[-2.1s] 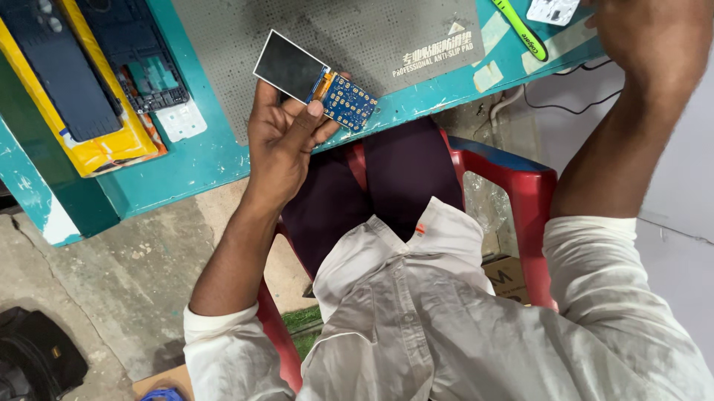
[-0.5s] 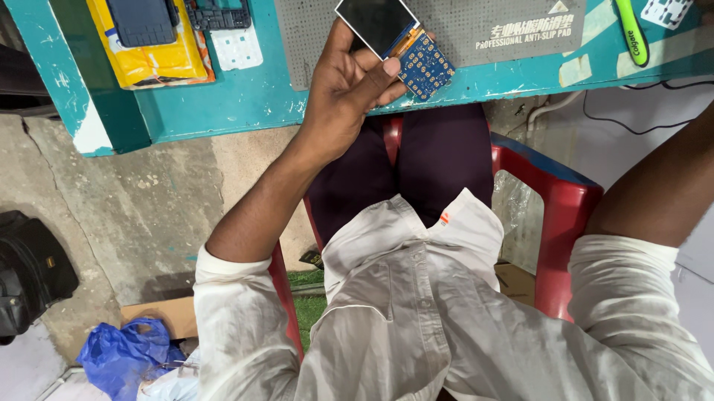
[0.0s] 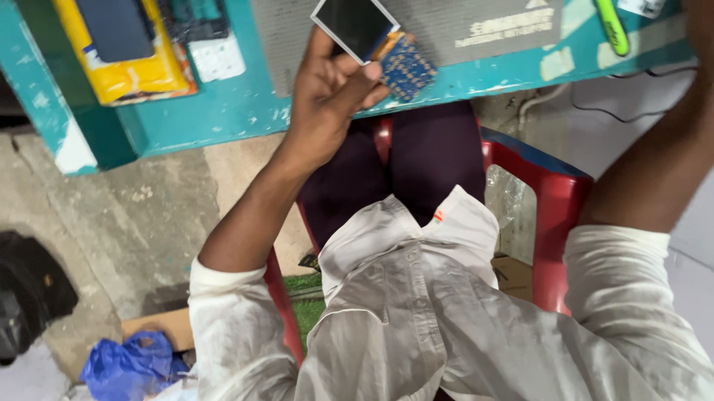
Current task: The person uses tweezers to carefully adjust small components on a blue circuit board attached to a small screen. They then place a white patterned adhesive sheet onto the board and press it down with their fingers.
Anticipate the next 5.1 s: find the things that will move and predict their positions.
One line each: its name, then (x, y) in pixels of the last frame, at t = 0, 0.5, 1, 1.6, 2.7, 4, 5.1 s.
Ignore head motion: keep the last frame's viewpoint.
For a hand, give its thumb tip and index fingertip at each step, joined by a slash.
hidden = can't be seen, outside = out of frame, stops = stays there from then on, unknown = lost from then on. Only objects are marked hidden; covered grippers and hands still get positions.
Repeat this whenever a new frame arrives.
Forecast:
blue circuit board with small screen: (379, 49) (394, 44) (414, 55) (392, 47) stops
white patterned adhesive sheet: (641, 4) (524, 53) (436, 90) (388, 81) stops
left hand: (379, 65)/(363, 11) (392, 66)/(374, 9) (411, 93)/(391, 27) (394, 84)/(348, 8) (392, 81)/(353, 10) (392, 82)/(358, 9) (394, 82)/(349, 7)

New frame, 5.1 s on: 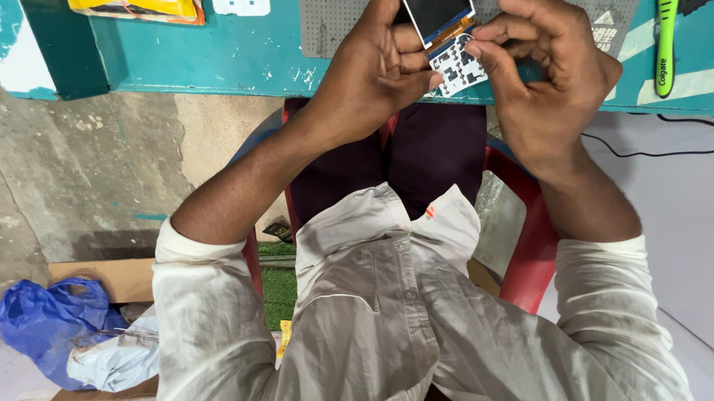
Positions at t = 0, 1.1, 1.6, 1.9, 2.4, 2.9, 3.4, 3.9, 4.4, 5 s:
blue circuit board with small screen: (448, 32) (446, 25) (448, 34) (446, 32) (443, 23) (442, 21) (442, 19) stops
white patterned adhesive sheet: (459, 66) (458, 61) (458, 68) (456, 65) (454, 57) (453, 55) (453, 51) (454, 48) stops
left hand: (439, 70)/outside (434, 66)/outside (435, 70)/outside (434, 69)/outside (433, 64)/outside (432, 61)/outside (434, 59)/outside (431, 58)/outside (431, 53)/outside (427, 52)/outside
right hand: (479, 34)/(507, 6) (514, 17)/(538, 4) (477, 39)/(489, 24) (477, 34)/(489, 25) (477, 48)/(490, 38) (476, 58)/(489, 38) (472, 57)/(483, 37) (478, 61)/(487, 31) (461, 59)/(482, 23) (458, 59)/(478, 28)

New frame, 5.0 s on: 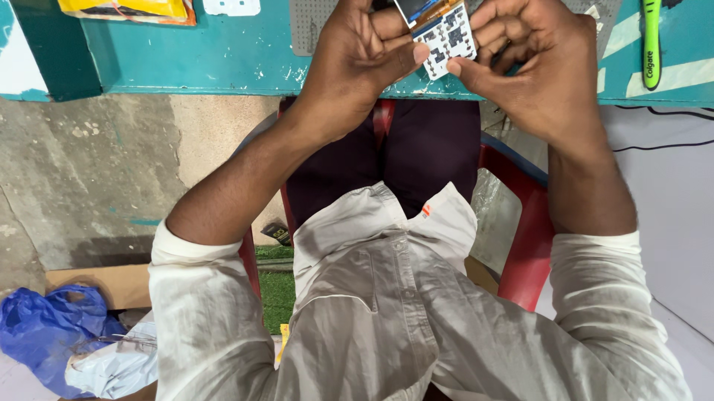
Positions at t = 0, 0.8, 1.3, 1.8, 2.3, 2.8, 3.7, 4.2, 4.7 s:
blue circuit board with small screen: (436, 12) (456, 4) outside (461, 4) (461, 10) (458, 14) (455, 20) (459, 31) (457, 35)
white patterned adhesive sheet: (446, 42) (458, 34) (455, 29) (460, 32) (459, 37) (456, 41) (454, 48) (454, 61) (451, 66)
left hand: (420, 49)/outside (434, 59)/(440, 1) (434, 54)/(444, 17) (435, 56)/(446, 19) (436, 58)/(447, 18) (434, 60)/(448, 22) (434, 61)/(447, 27) (436, 63)/(447, 32) (435, 62)/(450, 35)
right hand: (452, 56)/(471, 25) (463, 54)/(471, 33) (456, 48)/(469, 34) (456, 46)/(469, 33) (459, 46)/(469, 39) (458, 46)/(467, 41) (454, 49)/(462, 48) (453, 47)/(461, 52) (470, 47)/(463, 60)

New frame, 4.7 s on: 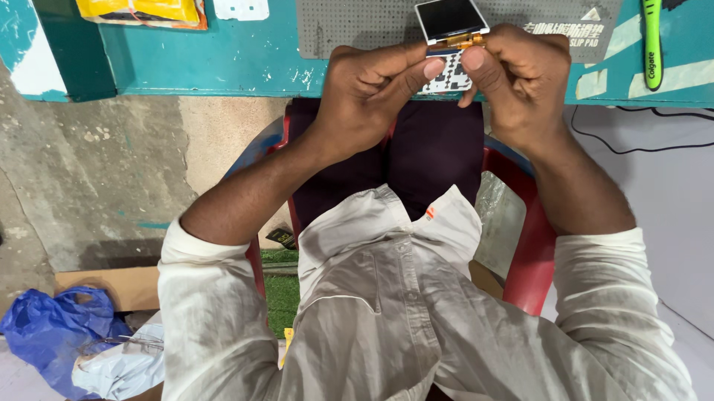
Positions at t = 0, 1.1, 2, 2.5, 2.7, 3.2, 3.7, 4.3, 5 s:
blue circuit board with small screen: (454, 42) (448, 24) (443, 19) (443, 17) (441, 17) (439, 17) (443, 18) (451, 11) (464, 12)
white patterned adhesive sheet: (448, 72) (446, 61) (439, 57) (438, 55) (439, 53) (439, 50) (445, 50) (452, 44) (464, 42)
left hand: (433, 68)/(447, 42) (426, 57)/(447, 31) (416, 47)/(436, 28) (413, 46)/(434, 24) (415, 46)/(434, 23) (415, 47)/(436, 23) (424, 48)/(438, 31) (428, 55)/(443, 31) (432, 71)/(448, 35)
right hand: (467, 54)/(460, 66) (475, 49)/(458, 57) (455, 70)/(448, 47) (453, 77)/(447, 44) (452, 72)/(446, 42) (442, 68)/(443, 47) (432, 74)/(449, 49) (433, 73)/(451, 41) (453, 57)/(458, 29)

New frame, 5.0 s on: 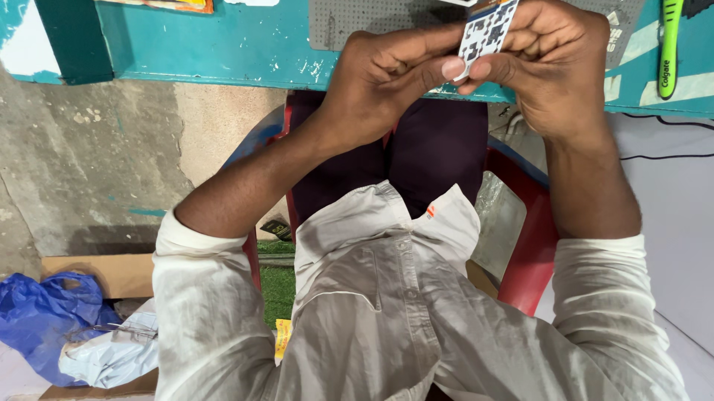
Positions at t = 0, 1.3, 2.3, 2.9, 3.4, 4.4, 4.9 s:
blue circuit board with small screen: (488, 6) (487, 21) (484, 11) (493, 18) (489, 24) (476, 43) (474, 44)
white patterned adhesive sheet: (485, 38) (479, 49) (472, 46) (474, 60) (487, 61) hidden hidden
left hand: (450, 67)/(469, 29) (443, 57)/(459, 37) (439, 47)/(457, 25) (441, 52)/(465, 36) (451, 65)/(468, 47) (456, 70)/(459, 44) (460, 75)/(455, 36)
right hand: (473, 53)/(479, 23) (463, 63)/(464, 44) (500, 44)/(477, 53) (511, 39)/(486, 56) (517, 37)/(486, 54) (485, 50)/(462, 80) (476, 59)/(458, 62)

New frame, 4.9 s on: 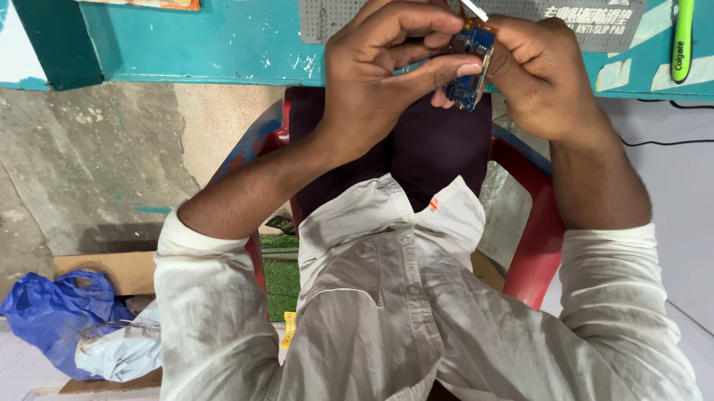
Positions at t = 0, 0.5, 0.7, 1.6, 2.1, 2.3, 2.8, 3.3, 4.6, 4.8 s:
blue circuit board with small screen: (474, 31) (484, 35) (486, 33) outside outside (467, 6) (457, 1) outside outside outside
white patterned adhesive sheet: hidden hidden hidden (448, 16) (475, 40) (473, 44) (464, 41) (460, 22) (463, 21) (466, 24)
left hand: (460, 64)/(454, 23) (470, 71)/(458, 32) (469, 70)/(459, 37) (437, 42)/(453, 13) (437, 51)/(460, 22) (441, 55)/(460, 3) (438, 50)/outside (432, 32)/outside (446, 56)/outside (449, 63)/outside
right hand: (477, 46)/(458, 50) (473, 61)/(467, 70) (476, 64)/(471, 83) (485, 21)/(483, 20) (501, 13)/outside (491, 17)/outside (481, 29)/outside (447, 88)/(468, 63) (470, 48)/(493, 40) (473, 45)/(498, 37)

